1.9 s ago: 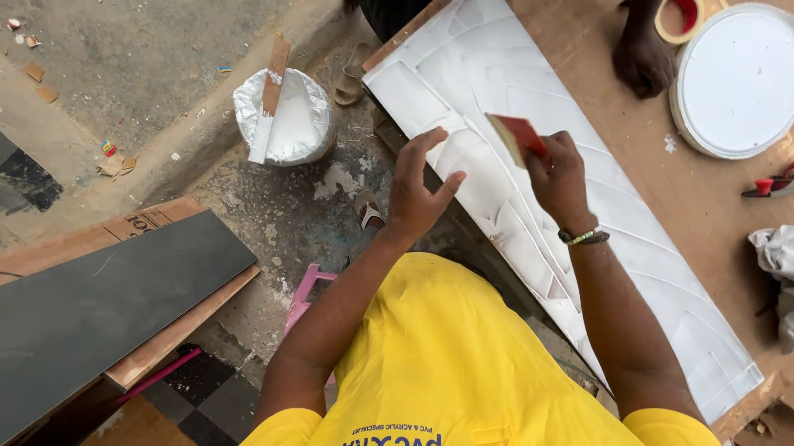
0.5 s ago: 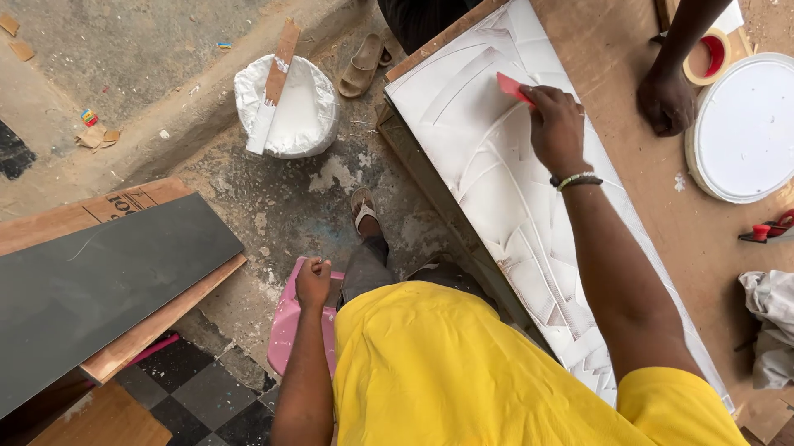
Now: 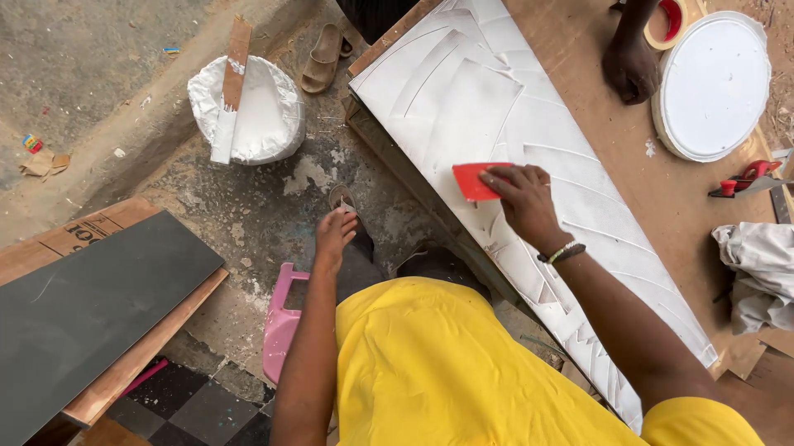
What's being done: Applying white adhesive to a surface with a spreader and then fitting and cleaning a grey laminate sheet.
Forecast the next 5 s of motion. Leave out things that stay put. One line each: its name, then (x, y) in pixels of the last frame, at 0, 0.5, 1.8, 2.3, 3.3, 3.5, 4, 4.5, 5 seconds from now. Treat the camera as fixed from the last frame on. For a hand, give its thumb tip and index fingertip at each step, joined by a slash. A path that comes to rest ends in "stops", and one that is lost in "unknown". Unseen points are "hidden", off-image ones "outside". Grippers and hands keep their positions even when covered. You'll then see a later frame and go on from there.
red plastic spreader: (483, 181) (492, 134) (609, 370) (530, 80) (623, 419) (644, 422) (568, 243) (513, 317) (522, 278)
left hand: (340, 210)/(345, 209) (396, 194)/(416, 198) (438, 258)/(458, 253) (430, 254)/(444, 251) (477, 291)/(486, 284) (479, 290)/(489, 284) (438, 305)/(452, 295) (409, 302)/(425, 287) (423, 305)/(438, 292)
right hand: (498, 191)/(482, 173) (516, 143)/(498, 130) (626, 379)/(607, 363) (562, 82)/(539, 73) (635, 427)/(625, 413) (657, 432)/(653, 418) (591, 255)/(578, 244) (532, 314)/(510, 307) (542, 285)/(522, 276)

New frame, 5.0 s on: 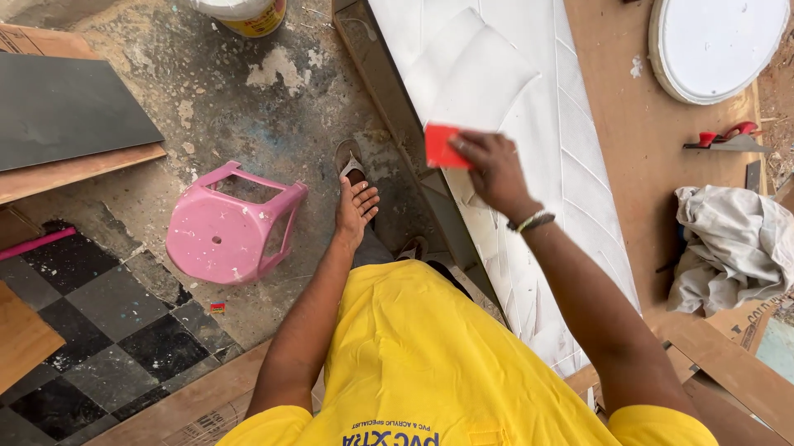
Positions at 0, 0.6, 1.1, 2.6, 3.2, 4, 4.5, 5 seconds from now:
red plastic spreader: (450, 146) (443, 286) (485, 251) outside (529, 319) outside outside (562, 429)
left hand: (342, 180)/(367, 183) (352, 239)/(374, 238) (364, 240)/(383, 240) (423, 313)/(443, 297) (411, 361)/(431, 344) (442, 382)/(467, 367) (441, 401)/(461, 390) (382, 373)/(395, 355)
right hand: (470, 163)/(450, 141) (467, 295)/(446, 277) (505, 269)/(488, 247) outside (543, 332)/(532, 319) outside outside (566, 440)/(563, 429)

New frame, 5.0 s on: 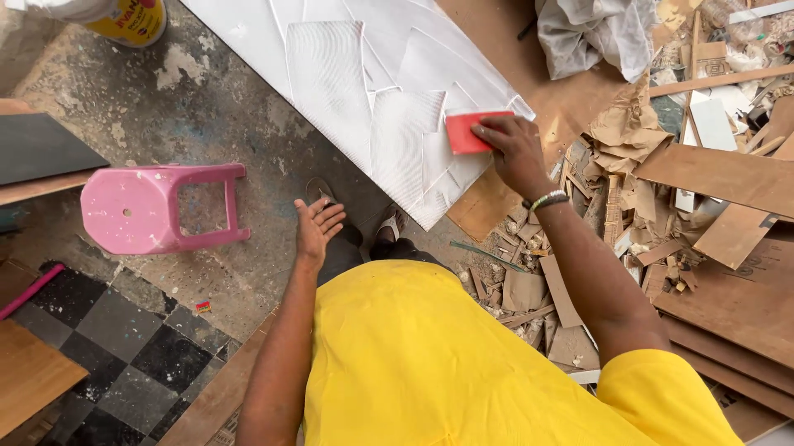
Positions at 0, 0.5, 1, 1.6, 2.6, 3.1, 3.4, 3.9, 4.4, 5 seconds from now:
red plastic spreader: (478, 131) (509, 81) (522, 57) outside (356, 121) (419, 186) (385, 93) outside (427, 136) (396, 139)
left hand: (296, 203)/(328, 199) (242, 245)/(244, 264) (270, 185)/(270, 194) (219, 132)/(257, 135) (213, 118)/(267, 104) (236, 116)/(289, 110) (259, 125)/(305, 119) (247, 146)/(299, 141) (251, 168)/(300, 145) (284, 193)/(322, 170)
right hand: (493, 141)/(474, 128) (527, 88)/(510, 78) (523, 68)/(517, 57) outside (374, 122)/(349, 123) (441, 187)/(415, 179) (407, 93)/(379, 87) outside (448, 139)/(422, 139) (418, 136)/(388, 137)

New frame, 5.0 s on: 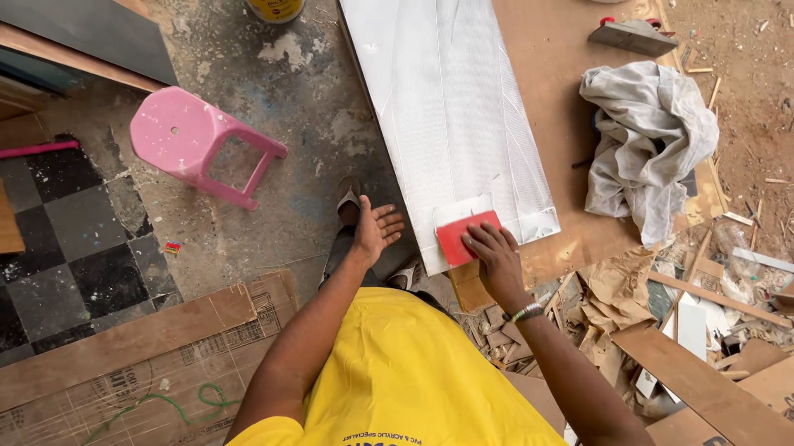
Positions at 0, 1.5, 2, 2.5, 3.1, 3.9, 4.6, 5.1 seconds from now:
red plastic spreader: (468, 238) outside outside outside outside outside outside outside
left hand: (360, 197)/(395, 207) (207, 5)/(237, 24) outside outside outside outside outside outside
right hand: (482, 249)/(464, 232) outside outside outside outside outside outside outside

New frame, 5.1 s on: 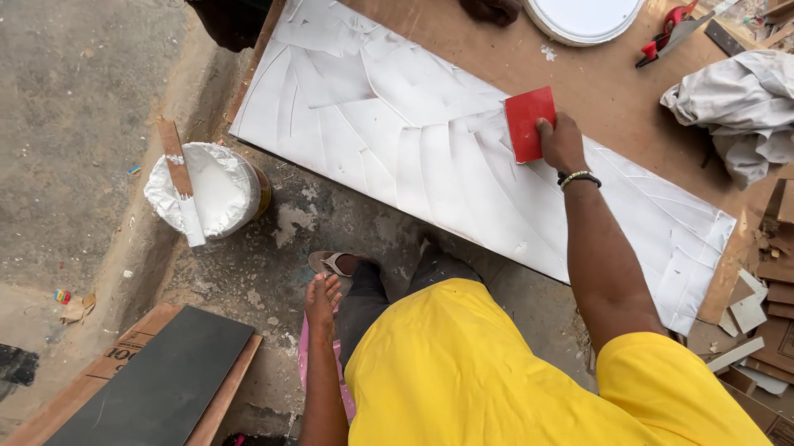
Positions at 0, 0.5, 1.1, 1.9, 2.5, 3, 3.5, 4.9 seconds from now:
red plastic spreader: (531, 124) (571, 172) (719, 279) (604, 106) (593, 36) (546, 19) stops
grey laminate sheet: (159, 387) (159, 387) (159, 387) (159, 387) (159, 387) (159, 387) (159, 387) outside
left hand: (319, 276)/(326, 273) (371, 276)/(373, 274) (427, 267)/(420, 266) (408, 368)/(397, 372) (446, 391)/(432, 387) (576, 328)/(546, 293) outside/(534, 417) outside
right hand: (544, 117)/(553, 122) (613, 175)/(621, 179) (754, 284)/(759, 291) (691, 132)/(694, 120) (641, 80)/(649, 56) (620, 337)/(577, 298) (543, 339)/(457, 315) outside

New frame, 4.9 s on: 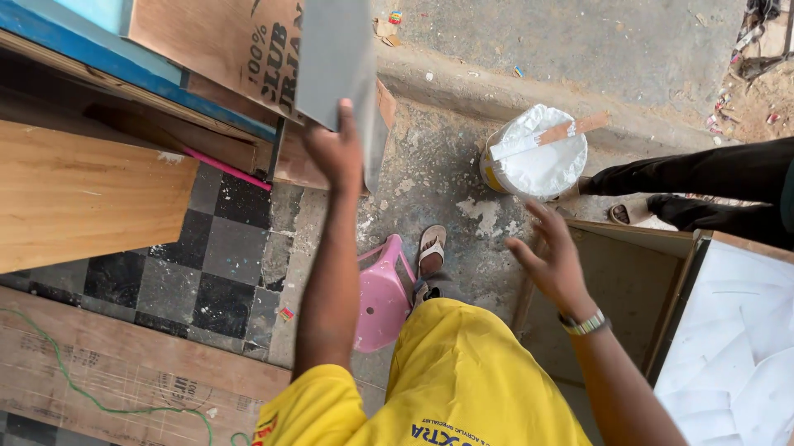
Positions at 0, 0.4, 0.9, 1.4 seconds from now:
grey laminate sheet: (335, 62) (473, 115) (540, 195) (581, 124)
left hand: (343, 103)/(334, 103) (491, 150)/(488, 138) (302, 213)/(244, 131) (506, 286)/(539, 114)
right hand: (506, 243)/(529, 199) (426, 194)/(453, 160) (528, 273)/(518, 268) (554, 305)/(555, 286)

